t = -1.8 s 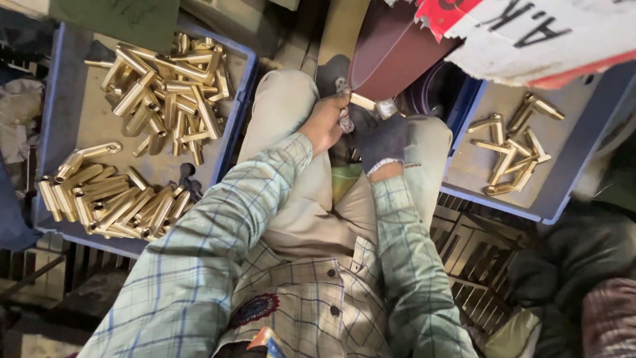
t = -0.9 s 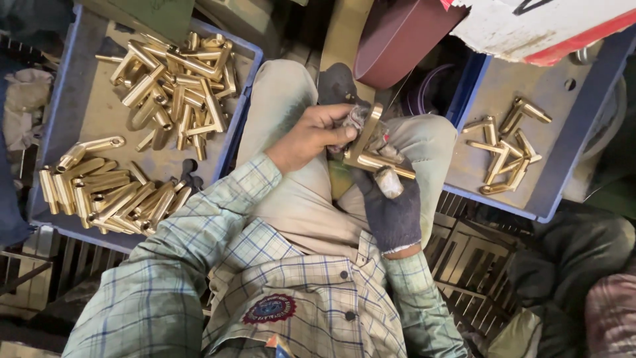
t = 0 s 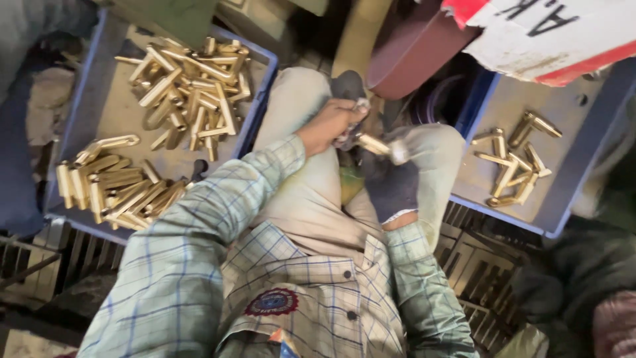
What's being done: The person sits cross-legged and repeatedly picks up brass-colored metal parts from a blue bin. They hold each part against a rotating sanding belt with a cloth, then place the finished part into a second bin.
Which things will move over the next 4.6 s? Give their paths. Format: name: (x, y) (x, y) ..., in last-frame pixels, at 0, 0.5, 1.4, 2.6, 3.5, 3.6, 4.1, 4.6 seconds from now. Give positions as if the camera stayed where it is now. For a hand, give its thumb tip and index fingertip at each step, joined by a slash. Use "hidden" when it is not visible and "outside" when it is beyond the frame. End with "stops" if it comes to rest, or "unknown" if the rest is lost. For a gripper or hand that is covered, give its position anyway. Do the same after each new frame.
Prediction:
crumpled grey and pink cloth: (353, 121) (282, 111) (312, 86) (314, 84) (375, 171) (370, 155) (353, 120) (347, 99)
L-shaped brass part: (370, 142) (318, 134) (198, 56) stops
L-shaped brass part: (495, 137) (495, 137) (495, 137) (501, 156) (426, 189) (420, 174) (401, 128) (386, 102)
left hand: (367, 108)/(365, 118) (289, 109)/(296, 104) (296, 65)/(308, 63) (304, 63)/(319, 63) (393, 154)/(398, 156) (382, 147)/(388, 146) (362, 129)/(365, 109) (355, 96)/(354, 89)
right hand: (367, 153)/(377, 150) (343, 164)/(346, 145) (496, 162)/(484, 157) (526, 154)/(528, 157) (413, 211)/(450, 175) (414, 187)/(438, 167) (402, 141)/(413, 119) (392, 111)/(397, 96)

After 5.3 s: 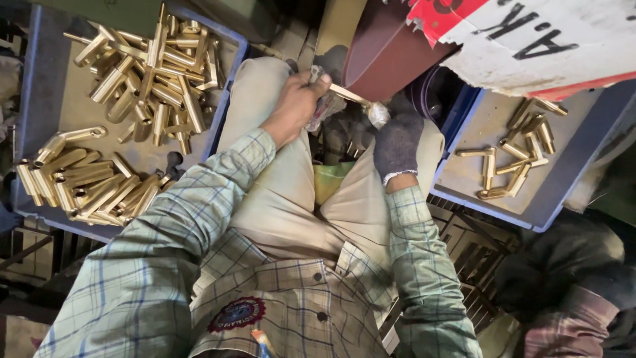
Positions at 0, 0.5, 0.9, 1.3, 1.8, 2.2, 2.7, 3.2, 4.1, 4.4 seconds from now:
crumpled grey and pink cloth: (322, 99) (332, 101) (335, 139) (356, 144) (353, 122) (347, 123) (347, 125) (349, 123) (336, 120) (334, 122)
L-shaped brass part: (356, 98) (368, 103) (398, 152) (410, 157) (396, 120) (384, 114) (384, 115) (391, 113) (378, 111) (370, 113)
left hand: (327, 77)/(331, 83) (339, 86)/(342, 87) (344, 150)/(352, 122) (357, 155)/(368, 134) (358, 112)/(363, 110) (355, 103)/(359, 109) (353, 106)/(356, 113) (354, 108)/(359, 111) (345, 100)/(350, 102) (343, 102)/(347, 109)
right hand: (383, 113)/(381, 93) (382, 113)/(381, 99) (394, 158)/(413, 135) (400, 167)/(419, 149) (398, 140)/(403, 125) (375, 143)/(386, 143) (373, 144)/(384, 140) (386, 136)/(395, 133) (369, 138)/(378, 131) (367, 138)/(383, 116)

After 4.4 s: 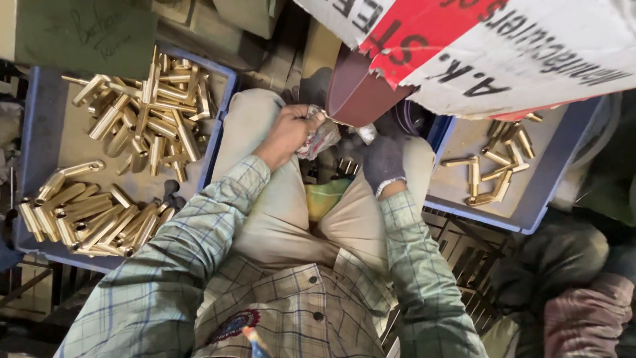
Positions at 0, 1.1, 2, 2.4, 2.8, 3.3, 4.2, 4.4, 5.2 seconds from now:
crumpled grey and pink cloth: (317, 134) (318, 141) (314, 125) (312, 160) (315, 183) (317, 152) (309, 127) (314, 127) (342, 161)
L-shaped brass part: (350, 124) (363, 141) (346, 118) (369, 176) (367, 201) (366, 156) (344, 118) (356, 124) (352, 187)
left hand: (324, 115)/(328, 121) (321, 140)/(330, 126) (317, 107)/(319, 115) (313, 169)/(327, 142) (314, 198)/(328, 163) (316, 155)/(327, 133) (311, 103)/(317, 109) (314, 114)/(322, 111) (344, 169)/(357, 149)
right hand: (349, 148)/(363, 126) (367, 151)/(376, 133) (362, 120)/(355, 118) (368, 182)/(394, 159) (380, 211)/(393, 186) (379, 162)/(385, 147) (364, 119)/(360, 107) (368, 120)/(369, 108) (339, 201)/(350, 186)

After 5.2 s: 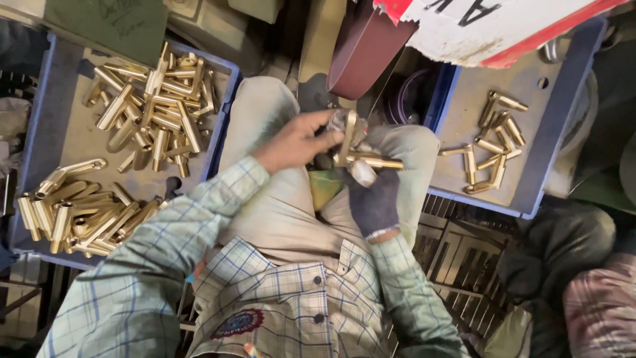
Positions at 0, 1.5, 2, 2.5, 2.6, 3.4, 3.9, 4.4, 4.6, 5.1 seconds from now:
crumpled grey and pink cloth: (341, 129) (323, 112) (324, 113) (325, 109) (322, 115) (325, 152) (332, 130) (324, 121) (324, 118) (325, 114)
L-shaped brass part: (352, 154) (345, 115) (344, 104) (346, 97) (342, 101) (346, 179) (341, 151) (346, 126) (347, 111) (346, 102)
left hand: (343, 136)/(355, 117) (330, 91)/(338, 97) (328, 90)/(338, 92) (327, 89)/(335, 92) (325, 91)/(333, 96) (326, 144)/(340, 140) (333, 120)/(345, 121) (331, 101)/(342, 107) (330, 91)/(338, 97) (325, 92)/(336, 91)
right hand: (340, 169)/(350, 153) (361, 111)/(348, 108) (345, 109)/(347, 98) (330, 104)/(343, 98) (326, 112)/(335, 95) (379, 188)/(360, 170) (359, 164)/(347, 151) (371, 129)/(356, 120) (371, 109)/(355, 105) (335, 109)/(346, 91)

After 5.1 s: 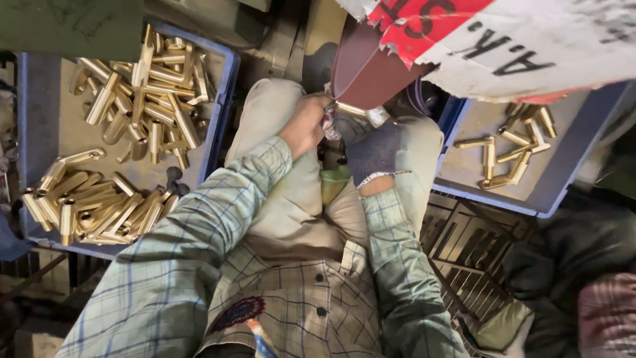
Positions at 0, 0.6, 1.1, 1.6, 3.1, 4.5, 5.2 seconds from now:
crumpled grey and pink cloth: (330, 119) (322, 152) (290, 176) (319, 171) (294, 153) (280, 127) (283, 129)
L-shaped brass part: (353, 109) (350, 159) (325, 178) (350, 171) (329, 150) (155, 100) (155, 100)
L-shaped brass part: (485, 146) (485, 146) (485, 146) (485, 146) (485, 146) (485, 146) (464, 162)
left hand: (331, 96)/(343, 94) (328, 140)/(340, 140) (290, 183)/(302, 159) (325, 175)/(333, 169) (295, 148)/(308, 141) (272, 111)/(284, 109) (276, 111)/(295, 111)
right hand: (340, 122)/(352, 101) (355, 195)/(351, 174) (300, 231)/(306, 203) (380, 202)/(362, 181) (320, 193)/(329, 169) (483, 189)/(495, 184) (471, 175)/(480, 176)

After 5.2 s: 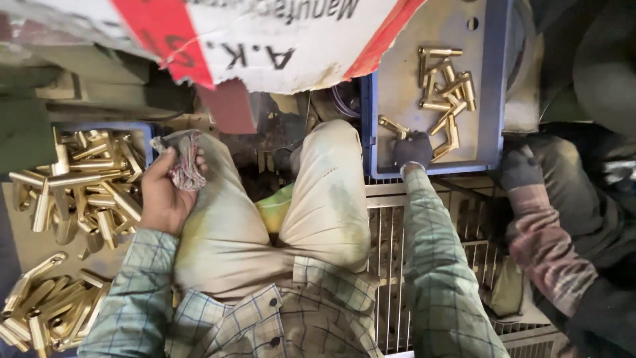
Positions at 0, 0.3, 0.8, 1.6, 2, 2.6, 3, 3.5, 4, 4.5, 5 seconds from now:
crumpled grey and pink cloth: (184, 161) (217, 168) (195, 197) (196, 157) (194, 146) (192, 138) (198, 137) (176, 166) (200, 194) (203, 152) (198, 139)
L-shaped brass part: (397, 129) (377, 149) (247, 206) (249, 141) (240, 133) (230, 132) (237, 130) (242, 155) (272, 181) (243, 131) (230, 125)
left hand: (169, 148)/(190, 141) (222, 173)/(220, 153) (208, 191)/(210, 180) (216, 165)/(208, 149) (206, 143)/(203, 136) (193, 126)/(202, 132) (202, 128)/(208, 130) (193, 177)/(188, 151) (218, 207)/(214, 175) (209, 145)/(211, 137) (199, 127)/(204, 133)
right hand: (401, 140)/(410, 137) (381, 169)/(382, 155) (269, 218)/(267, 186) (256, 153)/(254, 136) (252, 138)/(249, 124) (251, 134)/(246, 125) (260, 142)/(250, 129) (241, 172)/(251, 136) (270, 189)/(280, 163) (250, 135)/(252, 123) (267, 131)/(256, 113)

